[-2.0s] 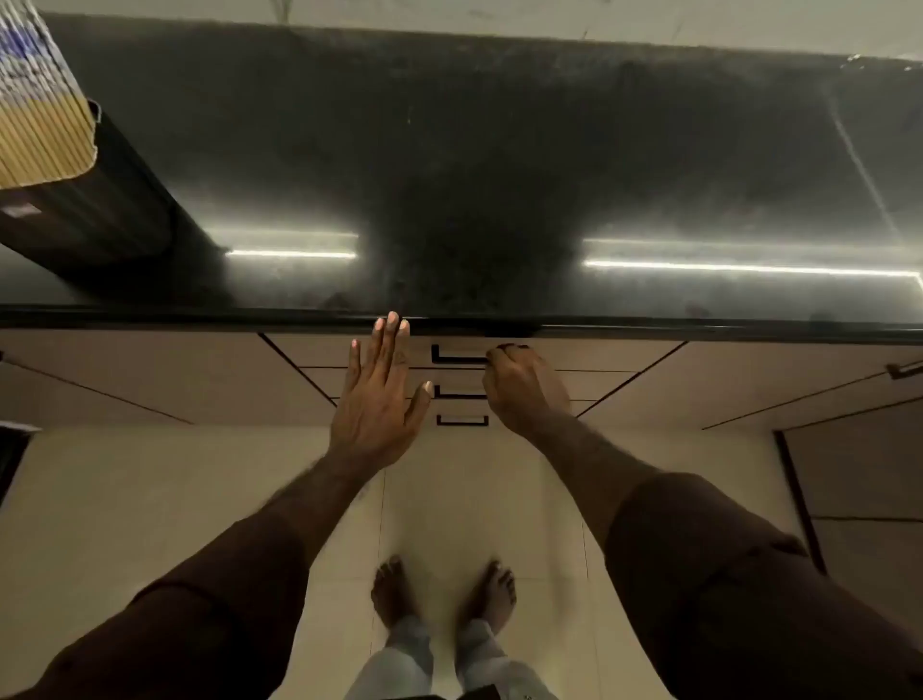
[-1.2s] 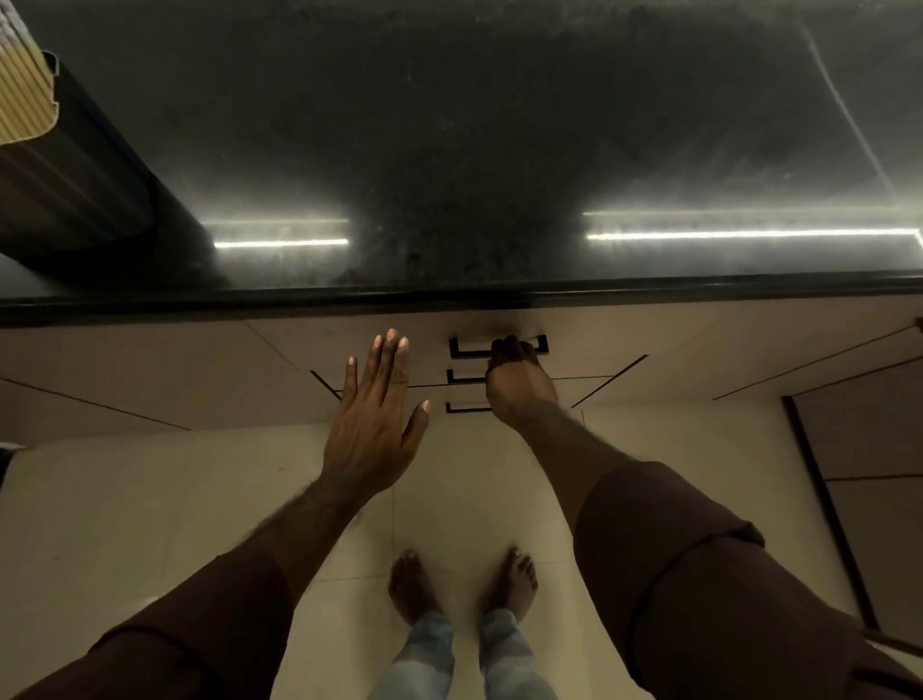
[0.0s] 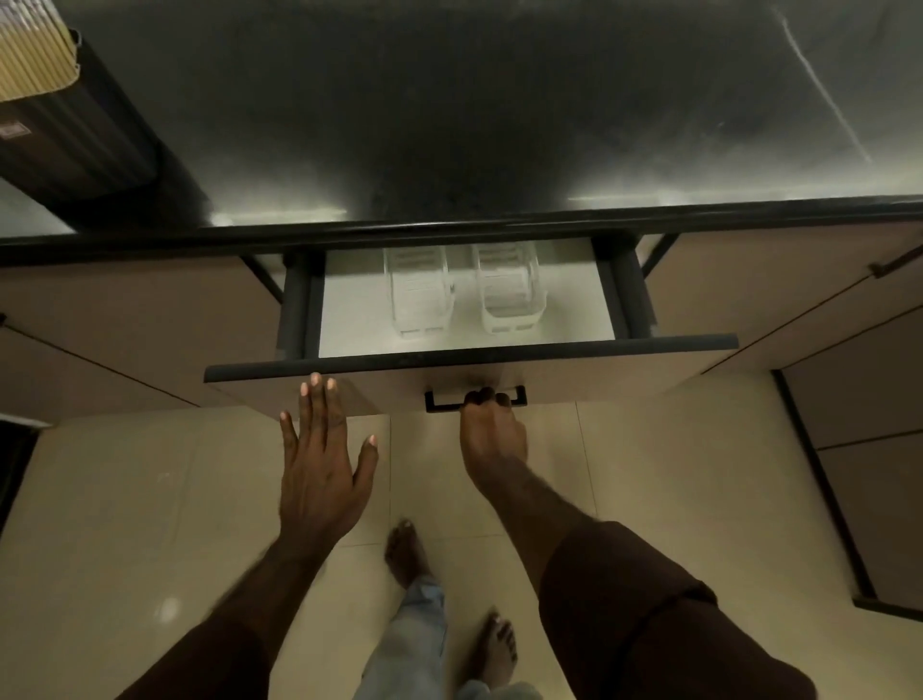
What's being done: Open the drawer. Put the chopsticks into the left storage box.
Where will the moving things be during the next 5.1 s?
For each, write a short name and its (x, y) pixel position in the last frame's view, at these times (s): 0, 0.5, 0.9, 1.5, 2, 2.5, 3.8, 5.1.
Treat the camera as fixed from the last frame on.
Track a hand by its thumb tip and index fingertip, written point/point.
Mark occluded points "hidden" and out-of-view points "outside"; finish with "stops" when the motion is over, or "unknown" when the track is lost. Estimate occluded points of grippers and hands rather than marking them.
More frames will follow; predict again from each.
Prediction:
kitchen drawer with black handle: (470, 329) (473, 356) (476, 374) (492, 348) stops
left hand: (370, 438)/(327, 384) (372, 536)/(324, 472) (364, 584)/(320, 511) (359, 583)/(319, 499) (340, 483)/(249, 389) outside outside outside
right hand: (470, 432)/(477, 399) (477, 531)/(482, 494) (473, 577)/(481, 538) (473, 543)/(474, 540) (447, 450)/(464, 414) outside/(34, 269) outside outside

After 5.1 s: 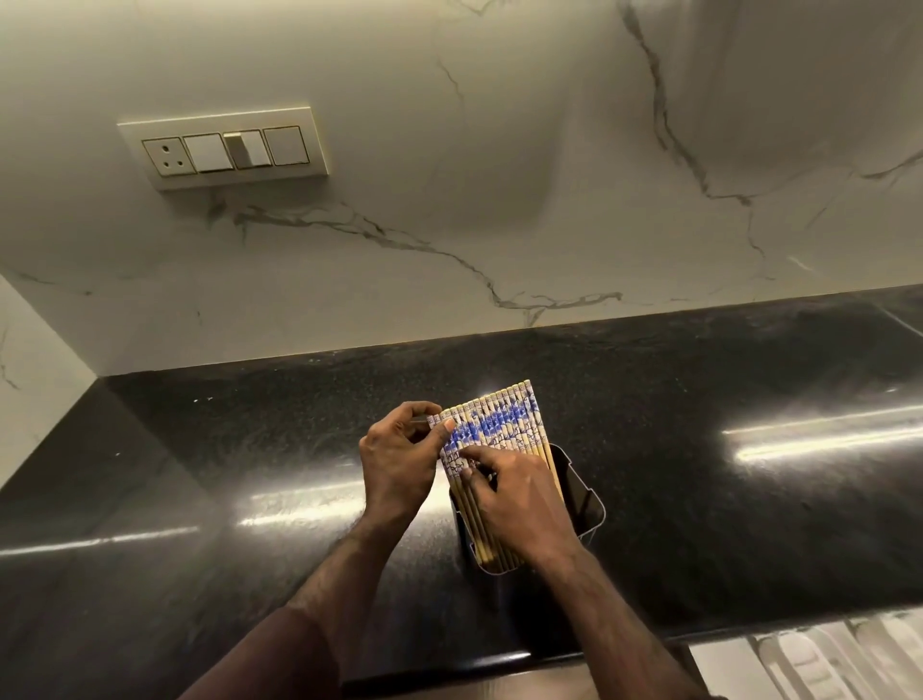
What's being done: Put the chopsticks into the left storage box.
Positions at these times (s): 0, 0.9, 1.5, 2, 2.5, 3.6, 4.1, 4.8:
bunch of blue-patterned wooden chopsticks: (461, 491) (502, 398) (547, 474) outside outside outside outside outside
left hand: (451, 424)/(440, 411) (510, 297)/(506, 267) (501, 291)/(493, 251) (715, 593)/(708, 547) outside (891, 677)/(873, 660) (823, 661)/(793, 628) outside/(814, 695)
right hand: (465, 462)/(461, 436) (502, 456)/(488, 451) (569, 567)/(543, 560) outside outside outside outside outside

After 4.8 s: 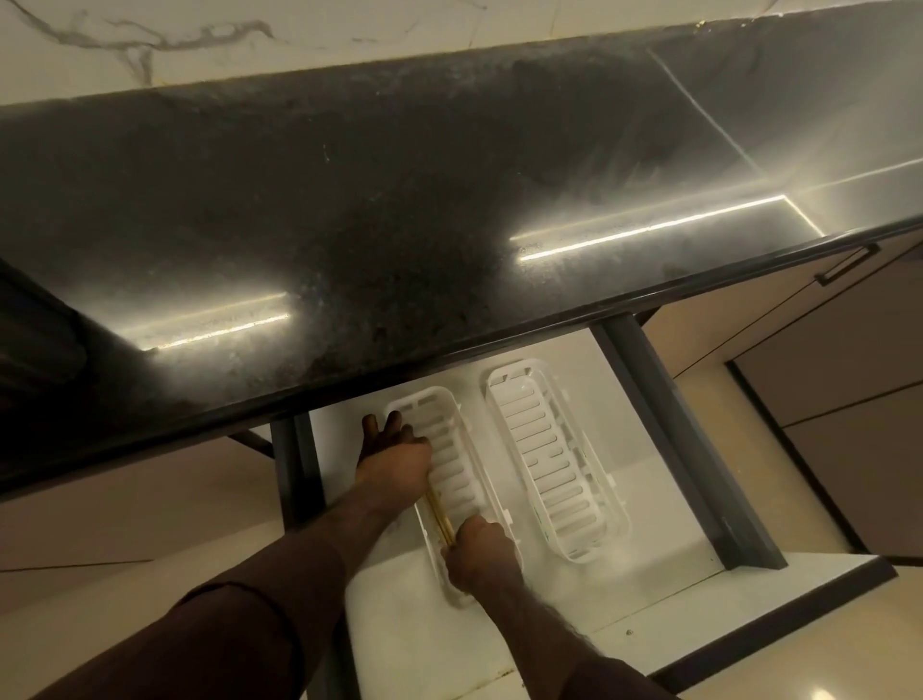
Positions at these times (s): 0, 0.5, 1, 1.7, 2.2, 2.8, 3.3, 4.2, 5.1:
bunch of blue-patterned wooden chopsticks: (438, 509) (439, 512) (436, 516) (434, 538) stops
left hand: (425, 464)/(419, 452) (426, 474)/(420, 450) (430, 471)/(423, 467) (424, 477)/(429, 443) outside outside outside outside unknown
right hand: (443, 542)/(463, 534) (452, 542)/(459, 530) (450, 541)/(456, 526) (445, 534)/(459, 507) (40, 564)/(55, 563) outside outside outside unknown

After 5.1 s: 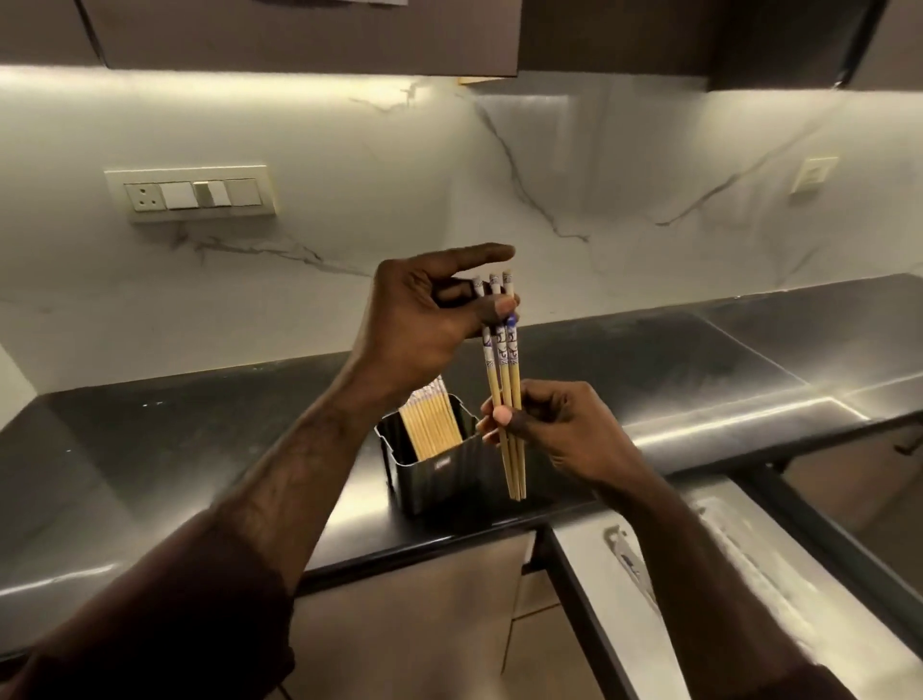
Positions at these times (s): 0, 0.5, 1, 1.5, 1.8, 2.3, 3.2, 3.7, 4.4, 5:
bunch of blue-patterned wooden chopsticks: (505, 387) (803, 447) (808, 516) (734, 562) (708, 582) (695, 596) (691, 612) (695, 617) (708, 606) (708, 606)
left hand: (507, 308)/(509, 243) (759, 355)/(758, 317) (757, 438)/(748, 418) (700, 520)/(674, 492) (678, 547)/(654, 530) (674, 570)/(663, 559) (676, 573)/(669, 576) (677, 574)/(672, 574) (699, 526)/(696, 514) (766, 450)/(756, 427)
right hand: (498, 414)/(485, 406) (801, 533)/(784, 534) (835, 595)/(835, 608) (804, 635)/(790, 633) (768, 637)/(762, 645) (724, 627)/(727, 626) (701, 626)/(690, 586) (707, 624)/(691, 603) (753, 572)/(731, 537) (796, 474)/(778, 443)

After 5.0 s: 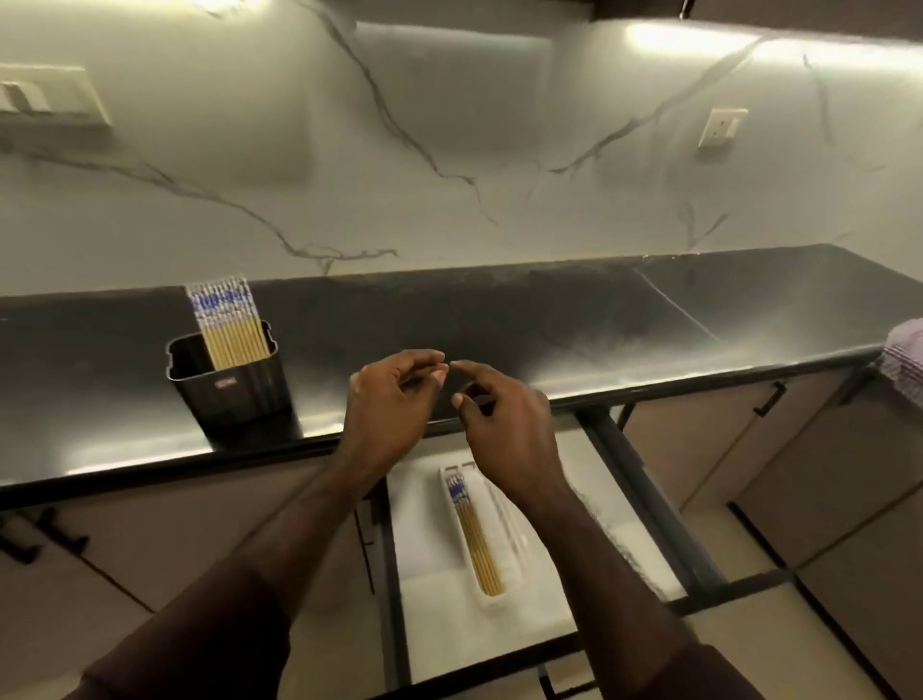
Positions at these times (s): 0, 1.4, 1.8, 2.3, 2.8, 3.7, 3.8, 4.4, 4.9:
bunch of blue-patterned wooden chopsticks: hidden (190, 326) (192, 324) (155, 288) (119, 208) (159, 209) (180, 214) (494, 348) (616, 413)
left hand: (440, 371)/(441, 350) (206, 302)/(203, 279) (214, 300)/(208, 283) (191, 263)/(190, 241) (166, 165)/(163, 132) (194, 140)/(204, 107) (216, 143)/(226, 109) (529, 233)/(534, 188) (614, 308)/(622, 284)
right hand: (458, 394)/(451, 364) (216, 324)/(222, 304) (221, 325)/(229, 307) (191, 304)/(207, 283) (190, 278)/(183, 271) (232, 310)/(227, 312) (251, 315)/(244, 318) (504, 448)/(490, 452) (609, 496)/(597, 499)

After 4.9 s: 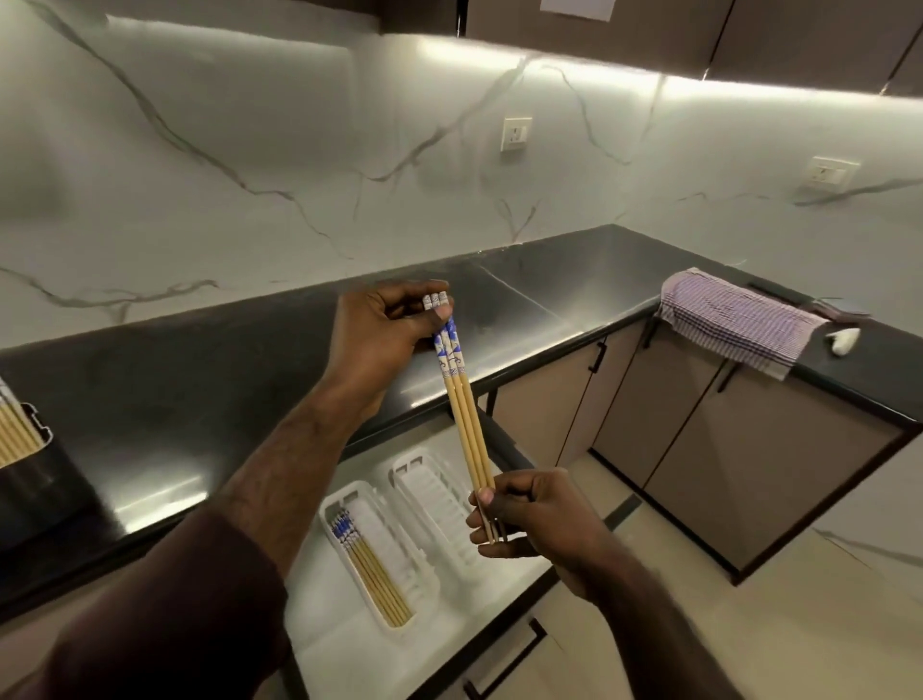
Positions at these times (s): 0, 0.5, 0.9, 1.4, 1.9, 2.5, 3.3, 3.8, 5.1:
bunch of blue-patterned wooden chopsticks: (466, 416) (402, 482) (399, 544) (395, 548) (387, 557) (388, 562) (390, 557) (402, 557) hidden
left hand: (445, 310)/(448, 285) (376, 436)/(361, 425) (389, 531)/(384, 525) (387, 529)/(374, 529) (378, 528)/(374, 525) (373, 525)/(364, 521) (369, 523)/(356, 504) (382, 511)/(379, 501) outside
right hand: (480, 493)/(470, 500) (419, 520)/(425, 538) (411, 569)/(421, 581) (404, 564)/(418, 563) (409, 572)/(403, 576) (397, 580)/(400, 570) (395, 576)/(400, 563) (421, 533)/(417, 520) (1, 470)/(7, 446)

